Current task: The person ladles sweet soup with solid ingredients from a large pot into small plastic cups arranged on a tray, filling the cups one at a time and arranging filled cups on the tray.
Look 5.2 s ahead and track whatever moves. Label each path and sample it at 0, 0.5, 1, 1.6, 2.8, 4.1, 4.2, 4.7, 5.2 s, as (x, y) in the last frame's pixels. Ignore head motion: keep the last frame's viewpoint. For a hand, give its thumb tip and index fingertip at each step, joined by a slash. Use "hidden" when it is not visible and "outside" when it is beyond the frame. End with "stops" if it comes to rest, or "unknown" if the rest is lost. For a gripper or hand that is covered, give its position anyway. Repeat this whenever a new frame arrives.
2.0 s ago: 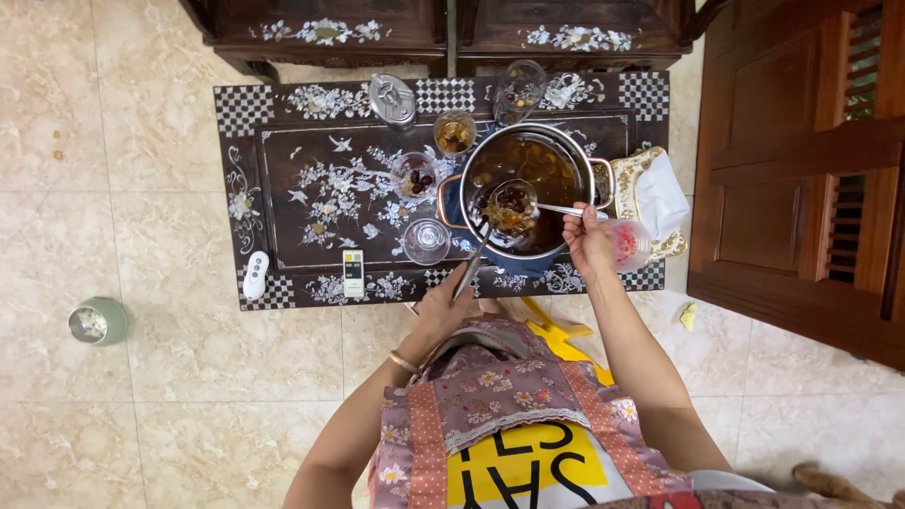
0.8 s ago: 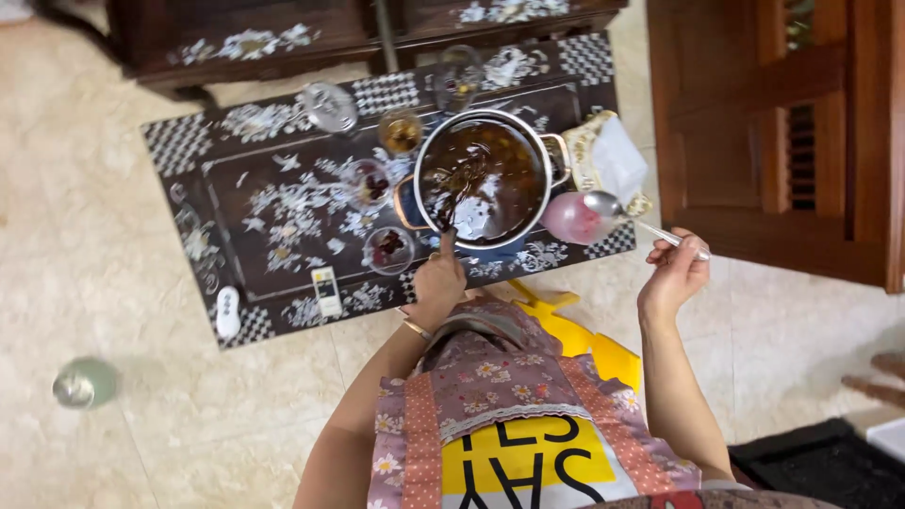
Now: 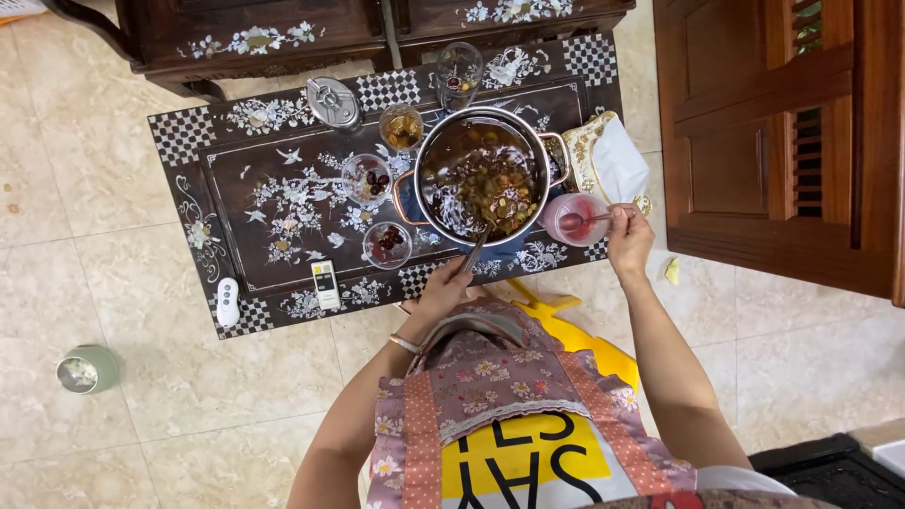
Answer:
metal ladle: (488, 226) (468, 227) (445, 240) (443, 220) (453, 213) (459, 218) (459, 219) (450, 224) (446, 225)
metal spoon: (597, 218) (603, 225) (457, 197) hidden (530, 202) (507, 190) (510, 192) (471, 181) (455, 178)
clear plastic cup: hidden hidden (449, 201) (307, 208) (323, 189) stops
left hand: (468, 274)/(472, 260) (454, 275)/(452, 259) (442, 277)/(436, 261) (434, 287)/(431, 269) (441, 274)/(436, 254) stops
right hand: (618, 206)/(611, 210) (626, 210)/(620, 214) (495, 180)/(488, 181) (319, 196)/(318, 194) (560, 194)/(550, 198) (533, 188)/(525, 186) (539, 185)/(529, 185) (518, 173)/(504, 174) (486, 186)/(477, 183)

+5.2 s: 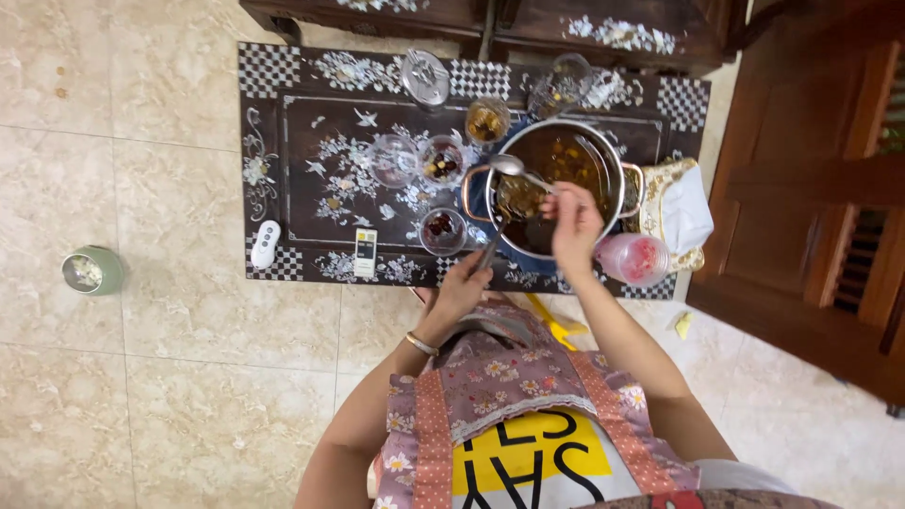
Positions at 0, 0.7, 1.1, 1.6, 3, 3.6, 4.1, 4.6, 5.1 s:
metal ladle: (502, 222) (516, 217) (511, 224) (501, 227) (532, 243) (531, 246) (502, 232) (509, 223) (510, 223)
metal spoon: (532, 178) (569, 229) (559, 216) (525, 208) (630, 222) (596, 238) (578, 235) (557, 230) (563, 217)
left hand: (486, 272)/(486, 252) (494, 272)/(490, 250) (495, 272)/(491, 252) (492, 271)/(483, 244) (508, 278)/(510, 259) (504, 292)/(511, 278) (484, 277)/(485, 260) (490, 279)/(487, 258) (492, 283)/(488, 261)
right hand: (561, 195)/(552, 189) (609, 231)/(593, 231) (608, 221)/(594, 217) (562, 230)/(554, 219) (667, 243)/(656, 234) (622, 242)/(611, 243) (621, 237)/(605, 237) (596, 237)/(583, 234) (599, 227)/(587, 224)

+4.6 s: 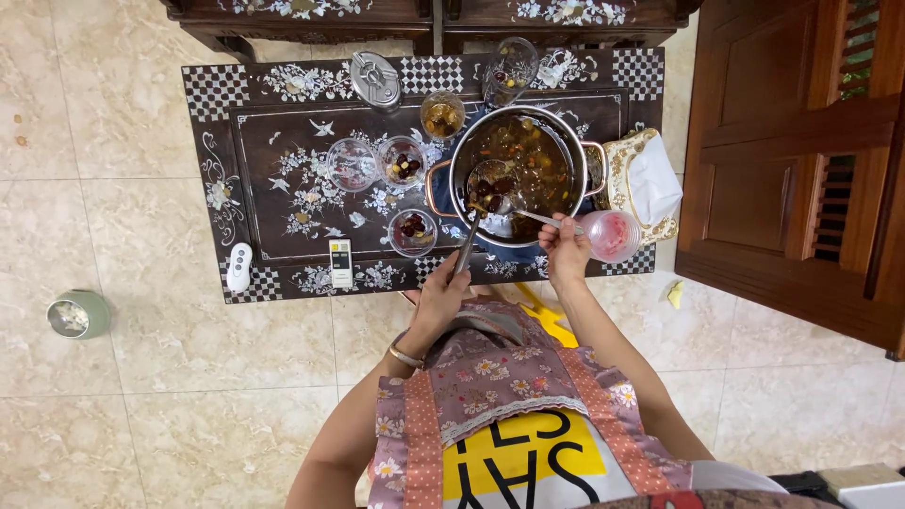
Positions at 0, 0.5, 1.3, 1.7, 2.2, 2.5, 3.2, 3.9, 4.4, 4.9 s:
metal ladle: (478, 213) (480, 213) (471, 225) (470, 217) (477, 215) (483, 208) (476, 212) (466, 235) (474, 212) (476, 203)
metal spoon: (530, 215) (534, 202) (452, 164) (363, 167) (525, 165) (555, 203) (535, 186) (407, 157) (524, 198) (534, 196)
right hand: (569, 218)/(556, 216) (570, 207)/(559, 205) (500, 155)/(487, 156) (379, 165)/(371, 158) (567, 170)/(555, 167) (579, 203)/(571, 203) (586, 189)/(570, 188) (432, 170)/(424, 161) (552, 200)/(542, 198) (577, 200)/(563, 197)

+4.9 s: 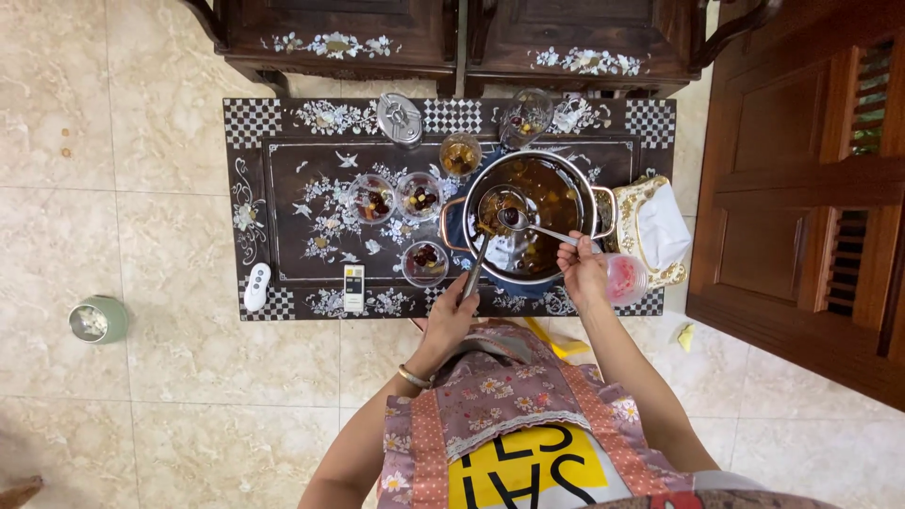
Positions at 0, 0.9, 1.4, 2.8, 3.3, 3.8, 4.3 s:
metal ladle: (488, 236) (485, 221) (514, 232) (524, 276) (514, 270) (499, 258) (498, 257)
metal spoon: (544, 230) (585, 163) (631, 235) (576, 266) (579, 247) (582, 243) (583, 241)
left hand: (475, 295)/(466, 274) (482, 275)/(476, 240) (507, 275)/(509, 240) (499, 321)/(500, 299) (491, 324)/(483, 299) (478, 310)/(474, 289) (483, 306)/(479, 286)
right hand: (586, 236)/(572, 233) (620, 181)/(611, 171) (675, 261)/(662, 252) (599, 281)/(592, 274) (600, 254)/(591, 249) (625, 253)/(610, 248) (616, 262)/(608, 253)

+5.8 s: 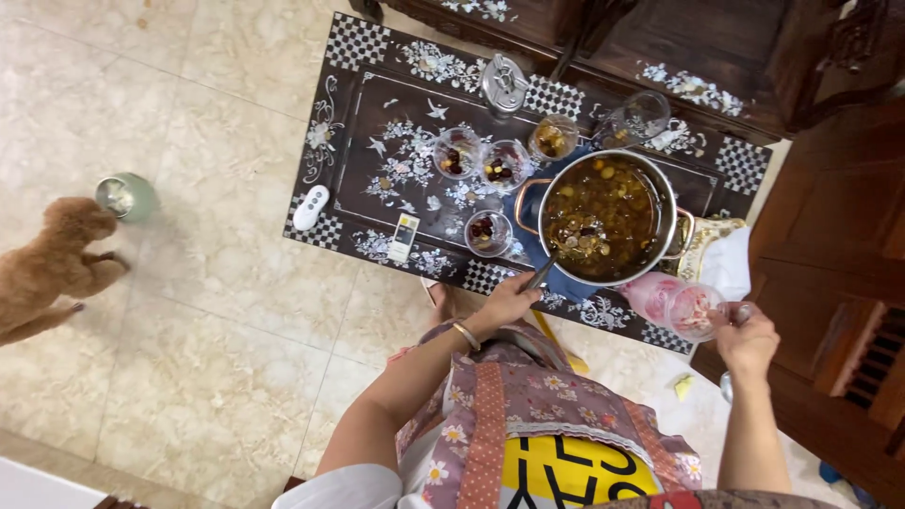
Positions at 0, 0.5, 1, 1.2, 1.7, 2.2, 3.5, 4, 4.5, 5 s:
metal spoon: (730, 365) (634, 272) (597, 214) (583, 191) (548, 137) (526, 128) (567, 75) (822, 116) (764, 219) (752, 267)
clear plastic cup: (693, 311) (579, 223) (458, 203) (458, 205) (453, 197) stops
clear plastic cup: hidden hidden hidden hidden (495, 80) (468, 80) (504, 101) stops
rectangular white remote with yellow button: (403, 238) (403, 238) (395, 220) (392, 213) (383, 195) (336, 156) stops
round silver lidded container: (503, 83) (503, 83) (503, 83) (503, 83) (503, 83) (503, 83) (502, 49) (735, 58) (709, 169) (704, 161)
left hand: (539, 291)/(536, 274) (482, 233)/(472, 220) (458, 147)/(457, 132) (429, 151)/(428, 126) (392, 220)/(371, 183) (381, 158)/(366, 124) (459, 102)/(446, 79) (477, 113)/(465, 87) (648, 237)/(657, 209) (640, 321)/(645, 294)
right hand: (713, 313)/(725, 316) (613, 223)/(626, 220) (476, 195)/(491, 186) (475, 196)/(490, 191) (527, 79)/(538, 80) (489, 79)/(502, 79) (485, 63)/(529, 20) (707, 79)/(779, 43) (690, 188)/(731, 167) (691, 302)/(701, 301)

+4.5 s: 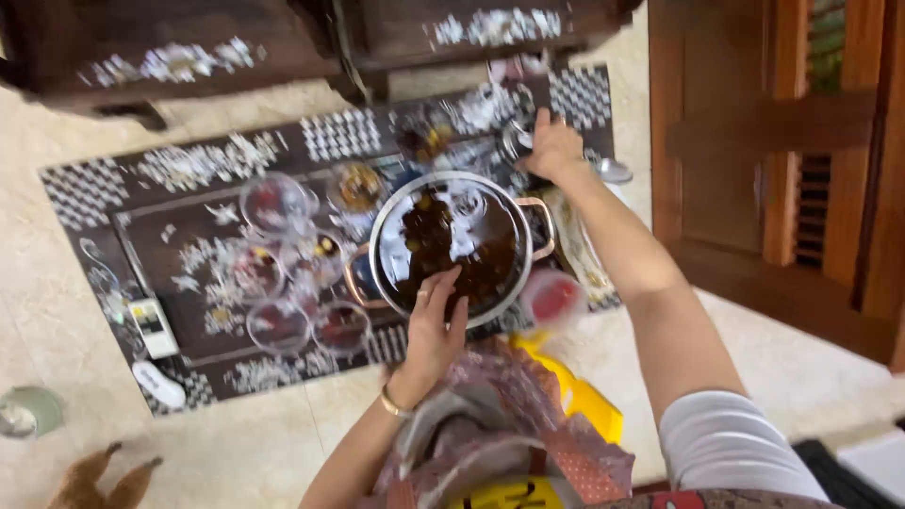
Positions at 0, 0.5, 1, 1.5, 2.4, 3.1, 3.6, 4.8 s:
metal spoon: (600, 165) (593, 249) (583, 364) (370, 230) hidden hidden hidden (451, 383)
stack of clear plastic cups with red print: (553, 298) (545, 300) (504, 355) (276, 213) (241, 302) (223, 323) (214, 373) hidden
clear plastic cup: hidden hidden hidden (244, 275) (277, 166) stops
clear plastic cup: hidden hidden hidden hidden hidden hidden (229, 304) (225, 268)
left hand: (461, 298)/(454, 267) (514, 345)/(510, 312) (485, 411)/(463, 341) (247, 330)/(172, 315) (226, 339)/(154, 295) (212, 283)/(166, 249) (234, 314)/(193, 294) (304, 355)/(273, 335)
right hand: (516, 163)/(547, 119) (561, 291)/(572, 281) (537, 342)/(536, 323) (301, 189)/(311, 179) (275, 283)/(278, 273) (223, 304)/(238, 293) (227, 359)/(234, 348) (392, 360)/(408, 350)

